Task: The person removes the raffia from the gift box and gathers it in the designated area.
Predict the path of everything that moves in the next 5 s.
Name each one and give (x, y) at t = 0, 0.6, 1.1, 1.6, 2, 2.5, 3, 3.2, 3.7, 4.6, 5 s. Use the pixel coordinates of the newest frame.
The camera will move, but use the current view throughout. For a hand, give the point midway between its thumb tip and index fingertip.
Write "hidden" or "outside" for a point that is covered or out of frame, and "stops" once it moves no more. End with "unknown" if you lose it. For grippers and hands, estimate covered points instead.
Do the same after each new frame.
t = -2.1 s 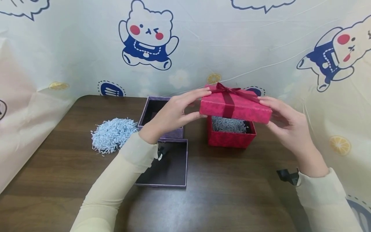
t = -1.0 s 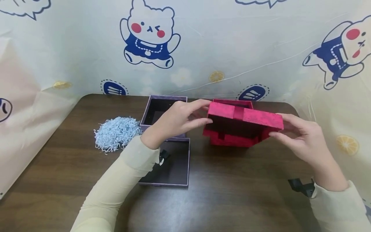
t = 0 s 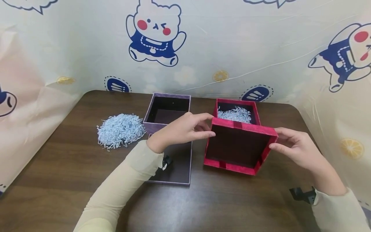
red gift box lid with ribbon: (239, 146) (238, 159) (239, 161) (238, 160) (238, 162) (238, 164) (238, 166) stops
left hand: (210, 130) (211, 142) (211, 144) (212, 142) (211, 143) (211, 145) (210, 147) (210, 147) (209, 136) (217, 115) unknown
right hand: (262, 140) (260, 149) (259, 151) (258, 148) (257, 146) (255, 147) (254, 149) (255, 149) (263, 139) (249, 112) (241, 112)

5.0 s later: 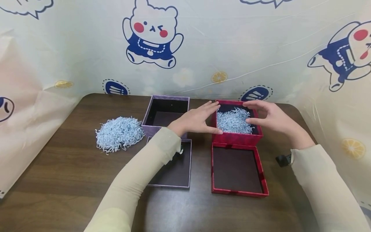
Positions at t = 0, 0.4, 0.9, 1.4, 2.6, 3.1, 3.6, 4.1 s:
right hand: (240, 113) (230, 114) (222, 117) (218, 119) (215, 123) stops

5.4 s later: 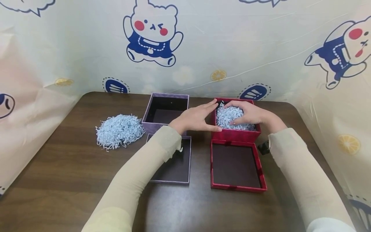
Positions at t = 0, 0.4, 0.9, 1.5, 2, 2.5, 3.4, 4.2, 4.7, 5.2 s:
bunch of light blue raffia: (234, 119) (235, 116) (238, 114) (240, 111) (243, 106) (248, 100) (263, 94) (285, 88) (299, 85) (304, 96)
right hand: (222, 116) (226, 112) (231, 109) (234, 104) (238, 97) (244, 90) (262, 83) (286, 73) (302, 69) (306, 81)

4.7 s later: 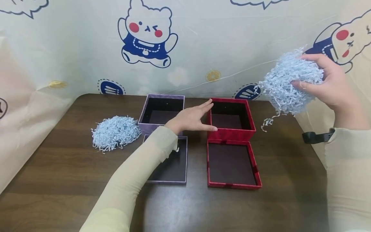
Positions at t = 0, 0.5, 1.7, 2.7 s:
bunch of light blue raffia: (290, 84) (295, 95) (273, 124) (272, 132)
right hand: (292, 69) (297, 81) (271, 111) (264, 121)

